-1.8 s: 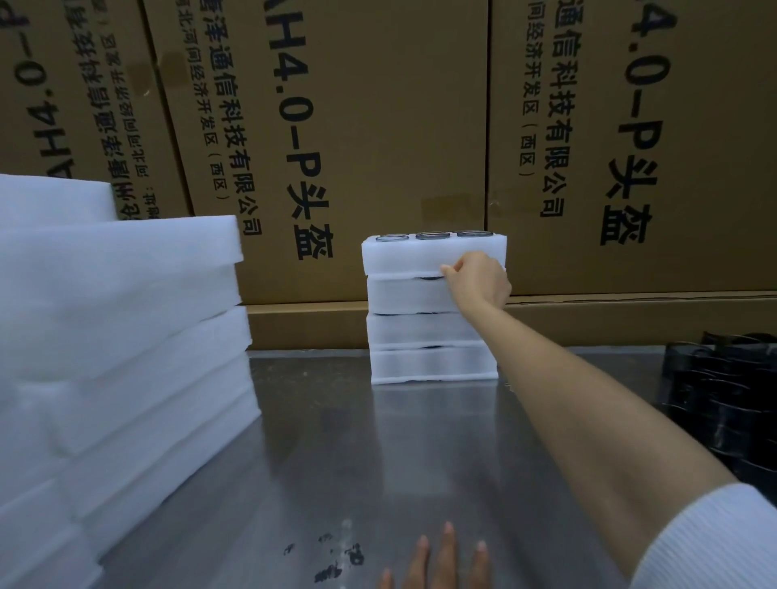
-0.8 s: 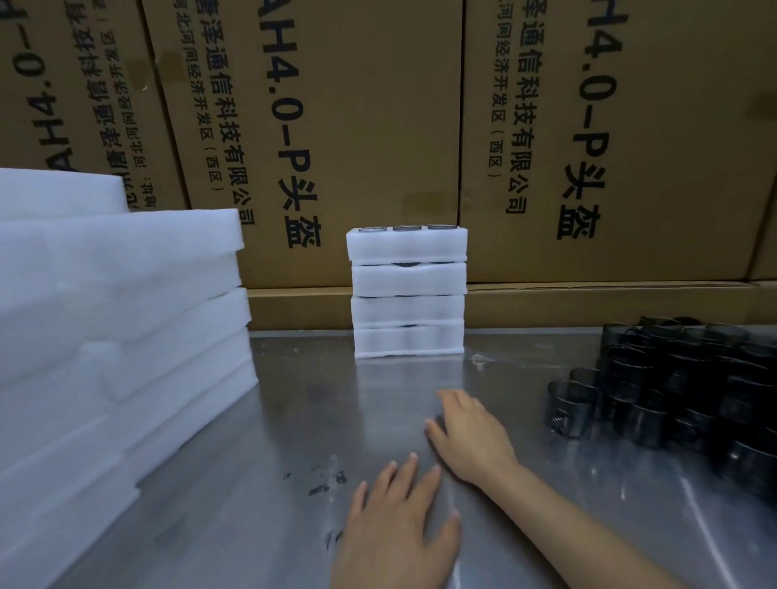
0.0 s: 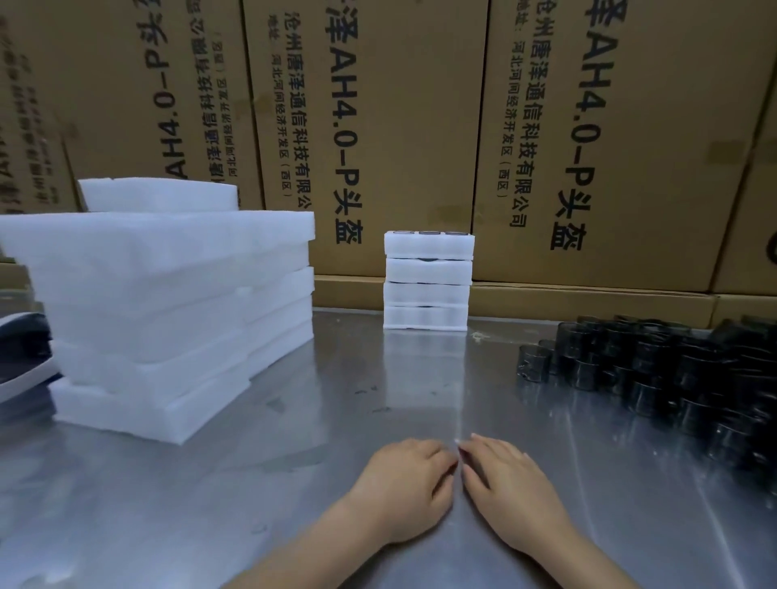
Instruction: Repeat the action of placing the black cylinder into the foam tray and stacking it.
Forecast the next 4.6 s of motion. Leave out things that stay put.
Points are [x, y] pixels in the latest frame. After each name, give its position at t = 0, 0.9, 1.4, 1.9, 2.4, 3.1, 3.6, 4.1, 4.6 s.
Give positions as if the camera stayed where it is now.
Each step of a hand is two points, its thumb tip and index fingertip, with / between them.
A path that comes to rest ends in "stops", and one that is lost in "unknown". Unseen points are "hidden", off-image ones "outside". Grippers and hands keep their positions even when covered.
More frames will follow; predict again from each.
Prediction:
white six-hole foam tray: [121, 243] [105, 248] [378, 388] [456, 420] [493, 446] [543, 473] stops
smoky black glass cup: hidden hidden hidden hidden [573, 342] [573, 342] [570, 342] [569, 352] [481, 397]
left hand: [453, 472]/[450, 458] [148, 258]/[155, 229] [462, 444]/[462, 381] [564, 483]/[534, 441] [403, 392]/[415, 398] [447, 401]/[442, 395] [444, 406]/[446, 395] stops
right hand: [459, 457]/[452, 430] [459, 455]/[452, 428] [503, 421]/[492, 443] [540, 402]/[541, 403] [614, 401]/[596, 417] [590, 356]/[587, 349] [576, 351]/[582, 335] [559, 335]/[570, 344] [462, 381]/[475, 377]

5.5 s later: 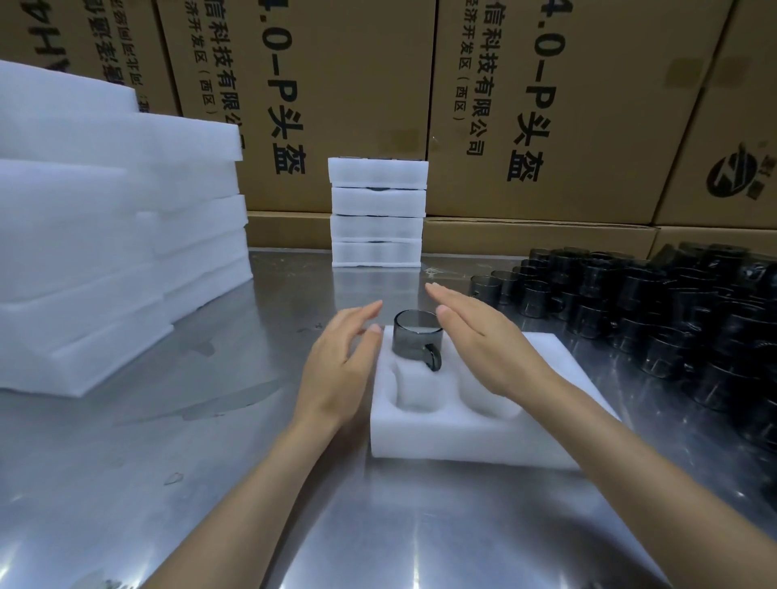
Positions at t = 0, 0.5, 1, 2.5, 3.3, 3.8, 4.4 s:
smoky black glass cup: [505, 287] [505, 287] [506, 286] [474, 326] [479, 344] stops
left hand: [376, 322]/[384, 299] [394, 356]/[416, 349] [395, 343]/[398, 315] [396, 351]/[412, 324] [401, 338]/[416, 314] [470, 393]/[477, 341] [392, 360]/[423, 332]
right hand: [440, 305]/[424, 281] [442, 355]/[412, 328] [500, 289]/[498, 268] [473, 326]/[470, 334] [508, 308]/[478, 307] [500, 352]/[467, 331] [564, 338]/[559, 325]

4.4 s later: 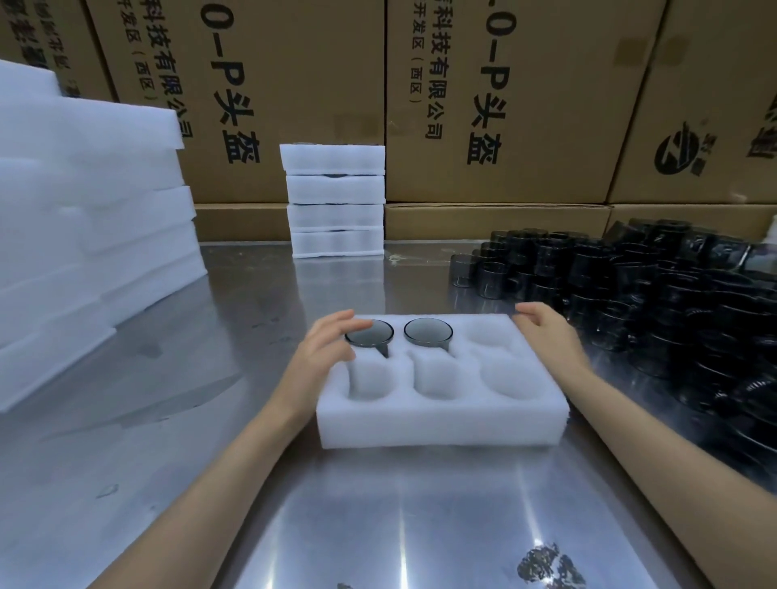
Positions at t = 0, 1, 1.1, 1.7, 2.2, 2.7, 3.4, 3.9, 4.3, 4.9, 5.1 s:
smoky black glass cup: hidden [495, 289] [495, 290] [509, 305] [514, 312] [541, 287] [490, 322] [489, 322] [497, 322] [491, 334] [490, 334]
left hand: [345, 350]/[374, 320] [345, 356]/[375, 342] [349, 351]/[375, 342] [342, 355]/[373, 344] [347, 347]/[372, 342] [343, 353]/[371, 348] [342, 354]/[373, 346] [344, 356]/[378, 340] [415, 348]/[451, 301] [458, 357]/[482, 319] [461, 364]/[480, 330]
right hand: [518, 317]/[514, 305] [498, 306]/[493, 309] [500, 315]/[494, 315] [511, 328]/[504, 319] [511, 319]/[513, 326] [527, 258]/[564, 251] [473, 295]/[492, 317] [464, 290]/[483, 304] [526, 319]/[512, 281] [514, 331]/[488, 308] [509, 338]/[484, 315]

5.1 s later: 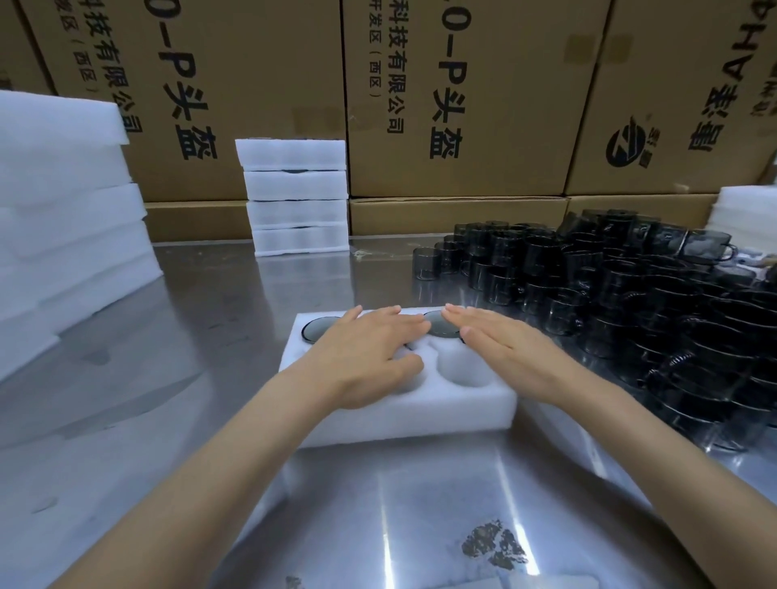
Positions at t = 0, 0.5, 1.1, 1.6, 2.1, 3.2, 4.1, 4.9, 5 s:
smoky black glass cup: hidden hidden [593, 363] [604, 354] [563, 336] [337, 300] [321, 354] [317, 360] [318, 363]
left hand: [412, 354]/[434, 321] [401, 339]/[409, 344] [403, 345]/[406, 358] [389, 357]/[402, 363] [360, 358]/[382, 358] [358, 341]/[360, 296] [292, 318]/[329, 297] [257, 351]/[286, 312] [258, 373]/[291, 323]
right hand: [461, 327]/[439, 306] [495, 316]/[495, 291] [561, 359]/[566, 341] [590, 334]/[577, 310] [567, 337]/[529, 288] [367, 269]/[318, 291] [272, 385]/[302, 334] [277, 377]/[315, 295] [294, 370]/[317, 291]

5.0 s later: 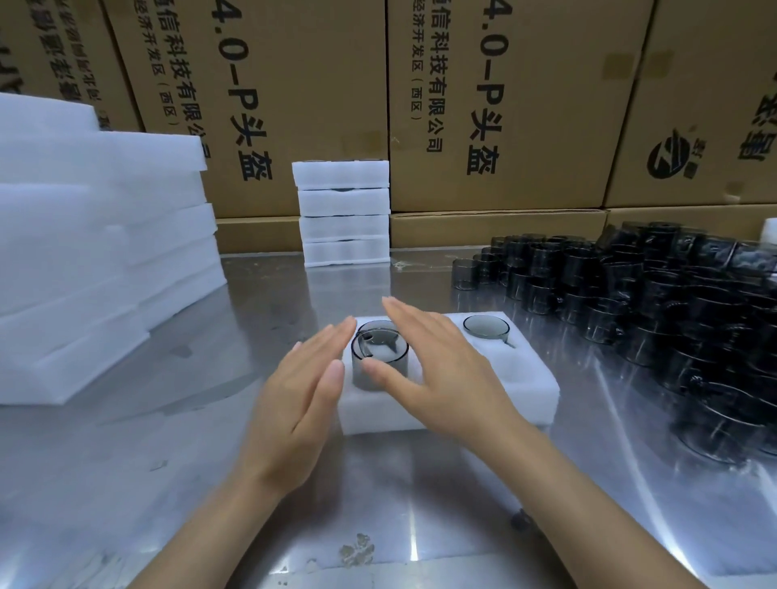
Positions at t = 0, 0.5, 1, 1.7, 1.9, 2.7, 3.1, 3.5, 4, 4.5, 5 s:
smoky black glass cup: [380, 356] [382, 371] stops
smoky black glass cup: [719, 424] [719, 424] [719, 424] [713, 420] [668, 418] [623, 389] [517, 336] [448, 353] [450, 357] [449, 358] [448, 368]
left hand: [337, 360]/[358, 321] [355, 367]/[377, 374] [353, 377]/[373, 349] [337, 370]/[370, 362] [333, 369]/[369, 359] [336, 368]/[370, 362] [339, 369]/[373, 364] [338, 367]/[373, 365] [352, 374]/[376, 356] [420, 415]/[427, 352] [424, 415]/[432, 376]
right hand: [362, 360]/[378, 295] [372, 379]/[366, 344] [400, 351]/[397, 325] [601, 365]/[604, 350] [589, 363]/[581, 339] [602, 392]/[607, 388] [498, 352]/[513, 356] [426, 366]/[442, 372] [421, 365]/[434, 327] [432, 375]/[438, 315] [432, 372]/[429, 332]

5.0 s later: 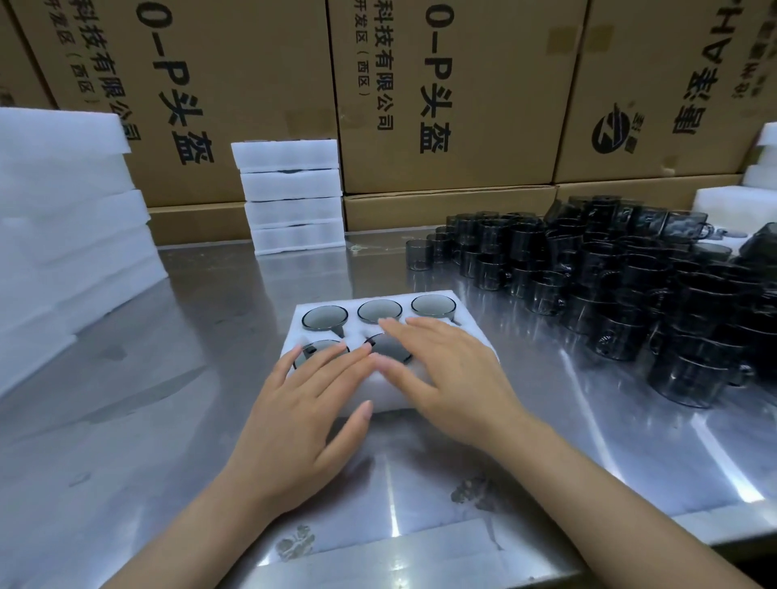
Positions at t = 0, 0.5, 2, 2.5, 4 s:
smoky black glass cup: hidden [584, 271] [435, 325] [447, 315] [448, 342]
left hand: [364, 400]/[375, 359] [358, 398]/[375, 358] [355, 392]/[375, 358] [357, 391]/[374, 360] [442, 395]/[434, 357]
right hand: [371, 356]/[370, 314] [568, 276]/[584, 250] [418, 313]/[408, 293] [431, 321]/[430, 270] [459, 348]/[440, 319]

